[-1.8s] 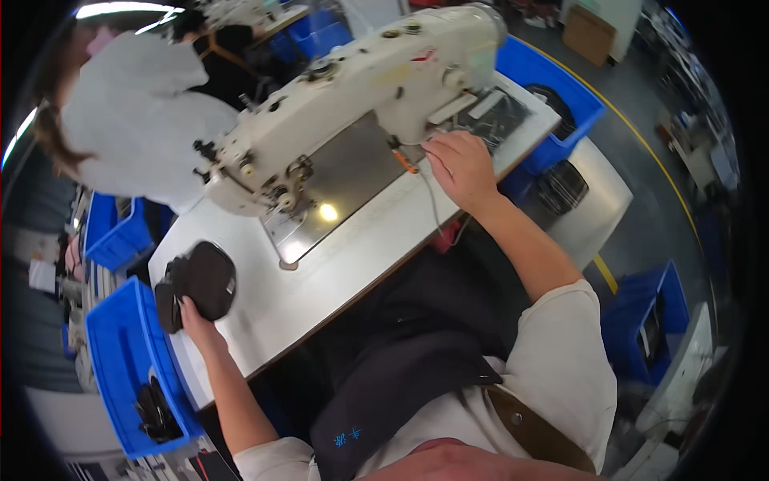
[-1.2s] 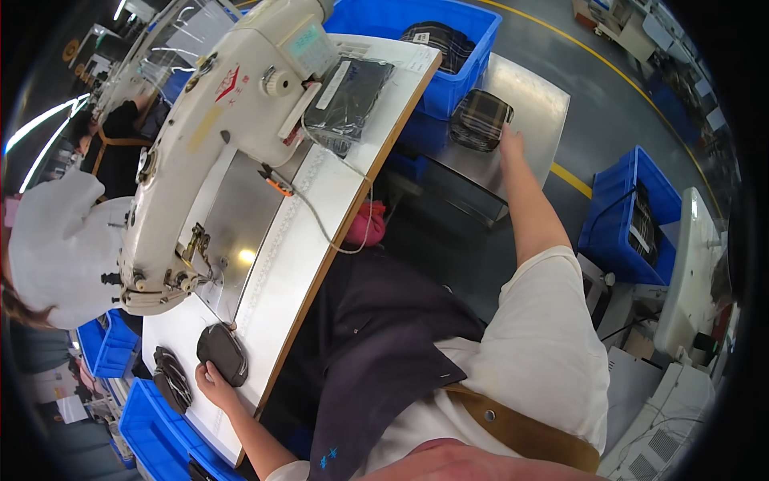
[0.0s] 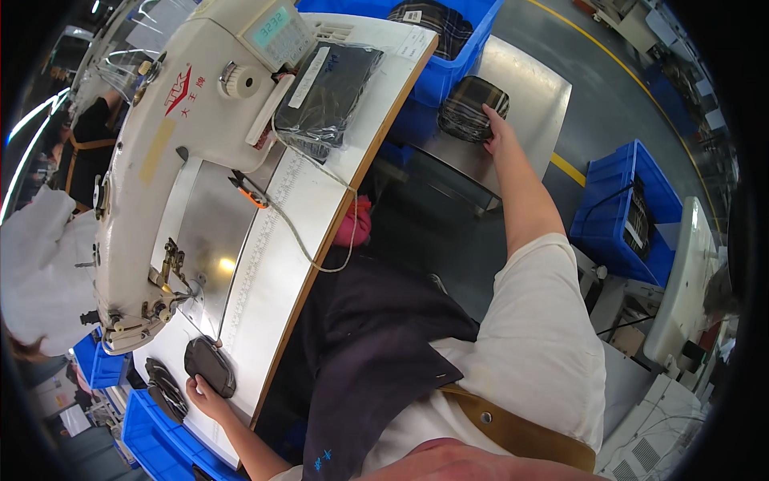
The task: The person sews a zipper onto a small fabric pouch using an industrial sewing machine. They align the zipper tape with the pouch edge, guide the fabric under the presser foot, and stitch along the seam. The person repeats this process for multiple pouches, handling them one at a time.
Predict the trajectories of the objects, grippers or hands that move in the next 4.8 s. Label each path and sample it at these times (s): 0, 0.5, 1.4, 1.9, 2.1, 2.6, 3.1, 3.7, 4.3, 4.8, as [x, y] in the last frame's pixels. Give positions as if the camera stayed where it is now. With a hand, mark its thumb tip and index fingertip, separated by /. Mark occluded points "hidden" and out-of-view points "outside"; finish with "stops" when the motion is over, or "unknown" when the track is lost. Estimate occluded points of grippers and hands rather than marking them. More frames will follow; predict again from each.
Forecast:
dark brown zippered pouch: [210, 366] [210, 367] [210, 367] [210, 367] [210, 367] [210, 367] [210, 367] [210, 367] [210, 367] [222, 346]
stack of plaid fabric panels: [473, 108] [477, 106] [287, 337] [222, 248] [218, 256] [214, 216] [225, 202] [219, 205] [213, 210] [213, 210]
left hand: [196, 377]/[194, 379] [193, 379]/[192, 378] [210, 351]/[252, 299] [205, 272]/[197, 260] [206, 264]/[197, 257] [176, 223]/[183, 202] [208, 275]/[219, 252] [212, 258]/[224, 237] [208, 361]/[207, 350] [198, 337]/[191, 336]
right hand: [481, 98]/[481, 111] [487, 112]/[488, 108] [312, 318]/[287, 274] [229, 223]/[238, 184] [265, 258]/[226, 207] [249, 219]/[205, 196] [176, 203]/[163, 179] [188, 195]/[178, 173] [214, 198]/[218, 187] [214, 189]/[214, 174]

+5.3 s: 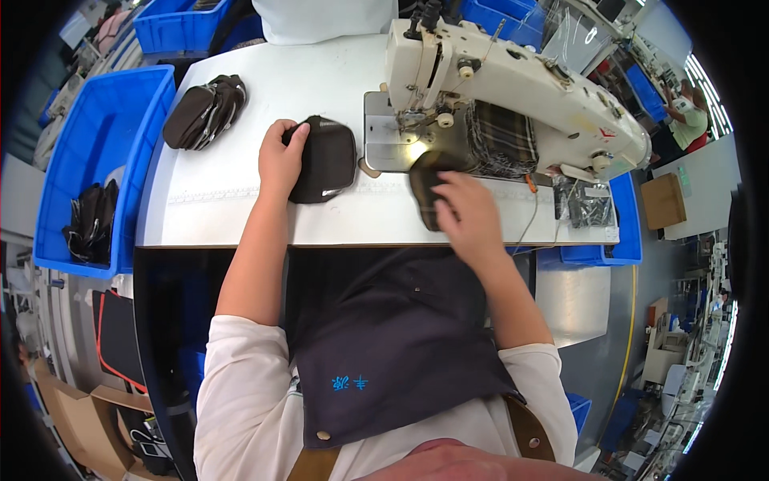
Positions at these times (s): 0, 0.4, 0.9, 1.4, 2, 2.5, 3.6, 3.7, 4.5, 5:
dark brown zippered pouch: [320, 160] [279, 170] [339, 226] [358, 283] [372, 278] [321, 262] [335, 242] [320, 226] [345, 185] [342, 186]
single plaid fabric panel: [441, 189] [352, 162] [350, 163] [350, 163] [350, 163] [350, 163] [350, 163] [348, 165] [378, 207] hidden
left hand: [301, 124]/[295, 131] [242, 158]/[241, 157] [292, 221]/[295, 205] [351, 271]/[348, 266] [332, 273]/[334, 271] [268, 236]/[297, 224] [321, 207]/[322, 207] [313, 187]/[313, 189] [368, 147]/[368, 145] [370, 151]/[369, 146]
right hand: [438, 205]/[438, 185] [353, 194]/[352, 166] [366, 203]/[356, 205] [358, 260]/[360, 276] [389, 239]/[392, 257] [350, 284]/[336, 285] [391, 222]/[388, 216] [389, 193]/[384, 179] [401, 199]/[402, 193] [392, 208]/[388, 197]

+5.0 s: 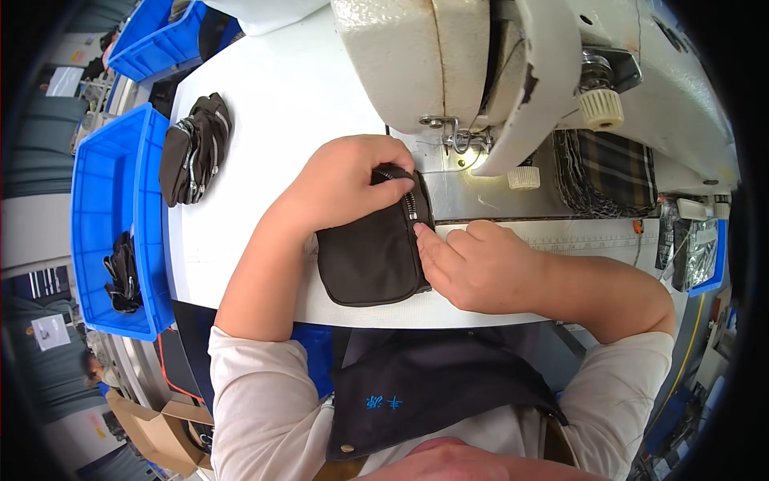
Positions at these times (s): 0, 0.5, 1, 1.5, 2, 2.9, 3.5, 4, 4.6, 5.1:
dark brown zippered pouch: [371, 240] [374, 239] [378, 239] [384, 242] [386, 238] [391, 174] [389, 163] [383, 146] stops
left hand: [406, 183]/[405, 172] [404, 176]/[401, 166] [404, 170]/[401, 164] [404, 169]/[401, 165] [403, 164]/[396, 153] [405, 127]/[408, 95] [428, 204]/[437, 167] [426, 190]/[435, 154] [428, 185]/[433, 164] [423, 189]/[432, 169]
right hand: [443, 266]/[438, 250] [443, 269]/[439, 247] [445, 267]/[441, 244] [453, 263]/[451, 242] [456, 250]/[451, 230] [474, 201]/[465, 186] [461, 216]/[466, 206] [468, 212]/[455, 191] [469, 223]/[440, 192] [462, 215]/[445, 190]

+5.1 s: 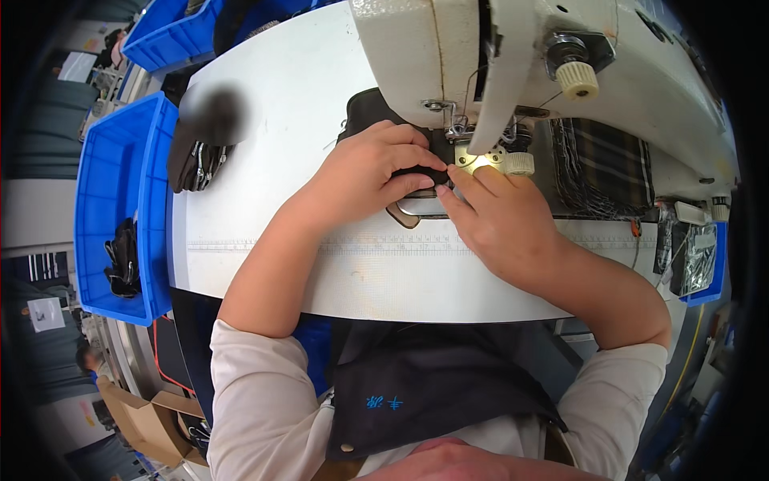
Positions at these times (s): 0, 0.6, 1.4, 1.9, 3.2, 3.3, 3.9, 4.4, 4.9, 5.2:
dark brown zippered pouch: [395, 141] [395, 128] [396, 118] [391, 123] [395, 123] [397, 123] [394, 131] stops
left hand: [427, 184]/[437, 166] [428, 163]/[429, 149] [424, 155]/[433, 129] [431, 155]/[434, 140] [429, 147]/[433, 141] [429, 148]/[433, 141] [425, 163]/[433, 152] [427, 163]/[436, 152] stops
right hand: [464, 212]/[448, 186] [459, 193]/[455, 175] [460, 152]/[465, 147] [457, 164]/[460, 162] [461, 183]/[452, 164] [465, 185]/[452, 163] [471, 197]/[449, 175] [471, 202]/[449, 176] [471, 202]/[456, 188] [470, 204]/[454, 186]

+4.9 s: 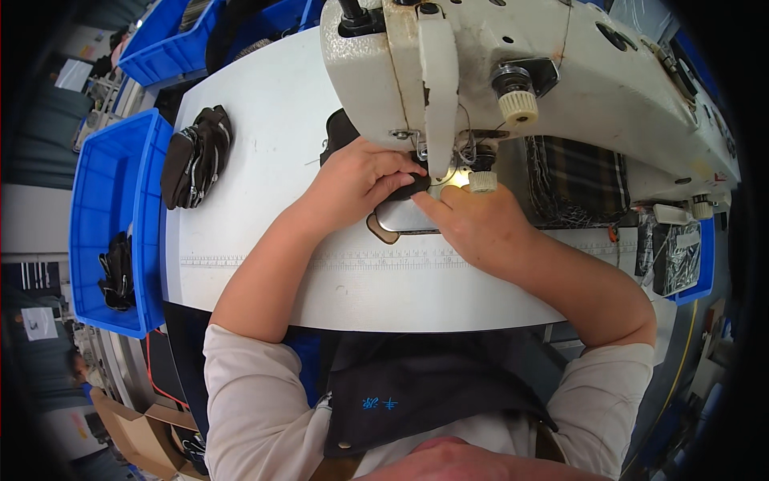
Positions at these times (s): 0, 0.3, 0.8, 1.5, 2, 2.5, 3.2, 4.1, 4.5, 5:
dark brown zippered pouch: [375, 154] [375, 153] [370, 149] [371, 146] [369, 144] [366, 144] [362, 155] [360, 158] [362, 171] [368, 185]
left hand: [408, 183]/[416, 173] [410, 183]/[417, 176] [411, 178]/[418, 170] [408, 172]/[413, 163] [409, 171]/[415, 164] [410, 168]/[410, 157] [396, 198]/[415, 175] [400, 196]/[417, 178] [418, 211]/[420, 176] [416, 222]/[419, 181]
right hand: [449, 217]/[434, 204] [448, 219]/[432, 202] [446, 211]/[428, 199] [445, 209]/[424, 190] [441, 207]/[426, 196] [444, 207]/[424, 184] [450, 210]/[426, 192] [450, 211]/[430, 196] [447, 209]/[430, 196] [449, 226]/[433, 204]

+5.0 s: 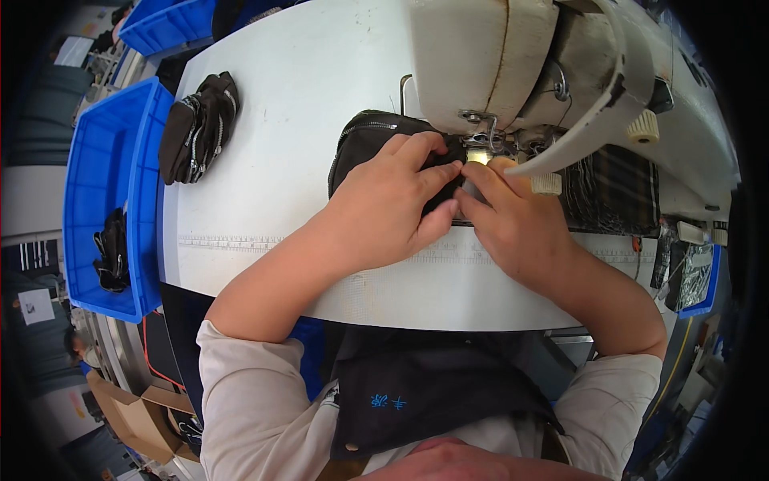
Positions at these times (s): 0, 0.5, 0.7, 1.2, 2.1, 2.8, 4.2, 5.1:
dark brown zippered pouch: [394, 166] [395, 174] [395, 177] [402, 172] [401, 164] [398, 173] [398, 152] [398, 149]
left hand: [447, 211]/[451, 167] [444, 173]/[447, 156] [443, 174]/[446, 157] [429, 214]/[456, 156] [433, 180]/[447, 154] [414, 206]/[450, 179] [421, 177]/[449, 154] [451, 177]/[446, 145]
right hand: [479, 217]/[464, 192] [482, 219]/[468, 194] [481, 218]/[470, 196] [485, 202]/[473, 182] [471, 195]/[478, 193] [457, 247]/[459, 210] [463, 224]/[464, 186] [470, 174]/[473, 166]

